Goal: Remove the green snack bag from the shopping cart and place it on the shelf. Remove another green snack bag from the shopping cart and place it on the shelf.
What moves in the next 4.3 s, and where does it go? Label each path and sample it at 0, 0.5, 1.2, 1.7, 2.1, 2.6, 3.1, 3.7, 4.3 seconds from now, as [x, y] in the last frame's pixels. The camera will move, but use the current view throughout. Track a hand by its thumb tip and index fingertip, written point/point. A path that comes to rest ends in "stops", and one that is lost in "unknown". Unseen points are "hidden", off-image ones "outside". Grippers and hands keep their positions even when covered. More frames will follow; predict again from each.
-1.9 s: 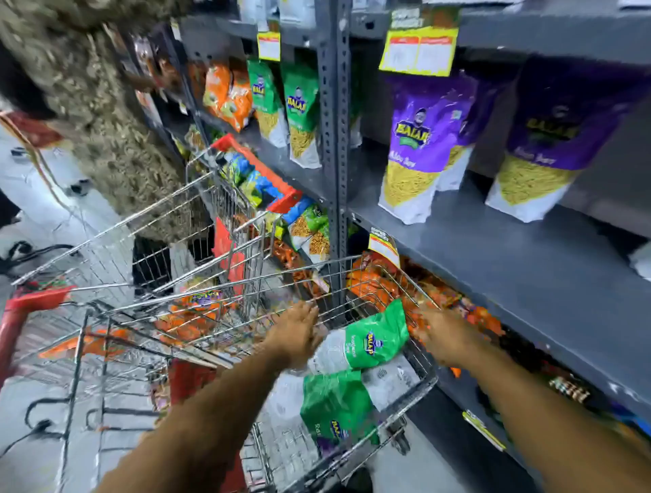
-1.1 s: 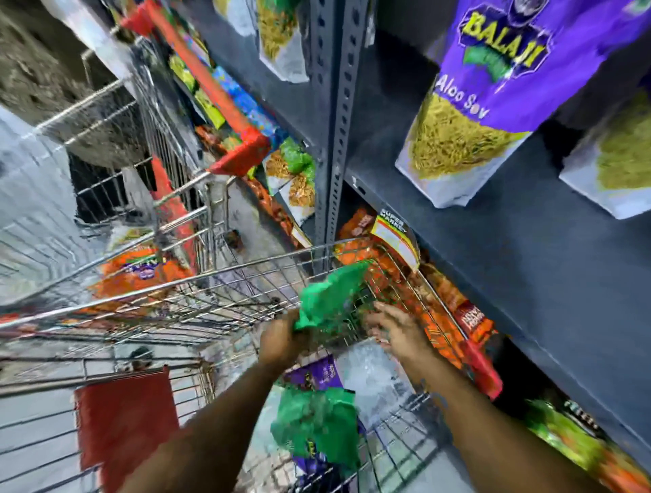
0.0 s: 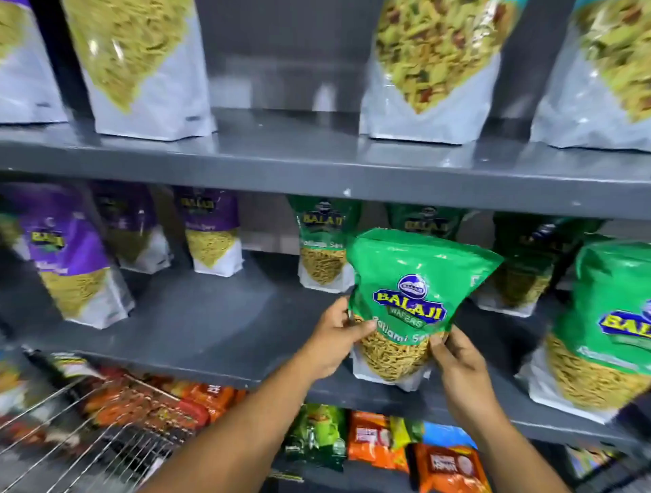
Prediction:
green Balaji Ratlami Sev snack bag: [407, 310] [453, 305] [374, 357] stops
green Balaji Ratlami Sev snack bag: outside outside outside outside outside outside outside [106, 299] [311, 289]
left hand: [377, 330]/[375, 310] [417, 326]/[414, 305] [106, 412]/[112, 391] outside outside outside outside [106, 351]/[105, 338] [291, 311]/[295, 295]
right hand: [430, 338]/[420, 324] [475, 330]/[464, 311] [281, 430]/[277, 418] outside outside outside/[102, 489] [21, 469]/[31, 435] [163, 294]/[154, 296] [341, 288]/[335, 282]

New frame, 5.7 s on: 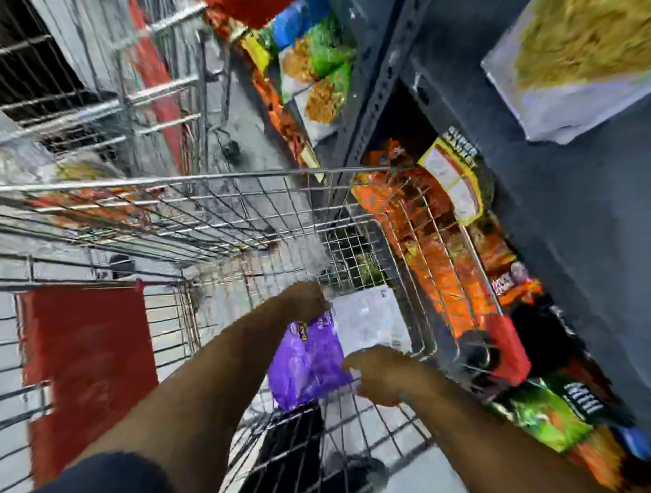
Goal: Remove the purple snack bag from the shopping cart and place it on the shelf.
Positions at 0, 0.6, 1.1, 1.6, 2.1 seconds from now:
purple Balaji Aloo Sev snack bag: [336, 346] [371, 308] outside outside outside
left hand: [325, 305]/[312, 313] [362, 276]/[357, 287] [482, 168]/[470, 159] outside outside
right hand: [358, 378]/[350, 368] [396, 348]/[402, 296] outside outside unknown

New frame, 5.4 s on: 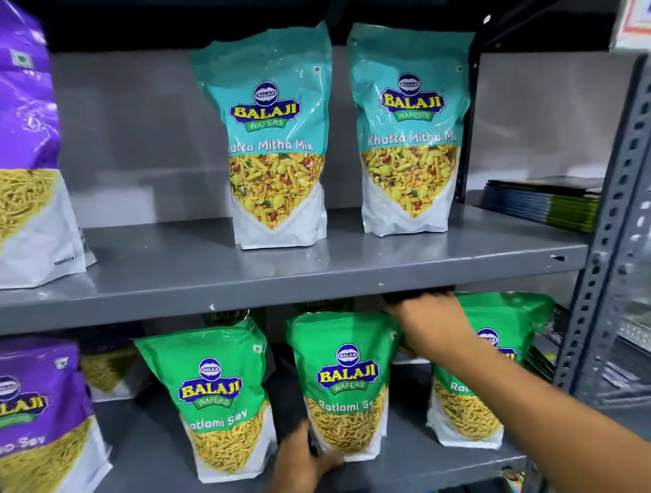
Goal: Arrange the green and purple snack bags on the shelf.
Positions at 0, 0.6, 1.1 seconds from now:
green Balaji Ratlami Sev snack bag: [346, 384] [356, 383] [359, 381]
left hand: [346, 455]/[329, 434] [356, 467]/[323, 422] outside/[272, 462]
right hand: [414, 347]/[394, 320] [382, 444]/[392, 397] outside/[328, 465]

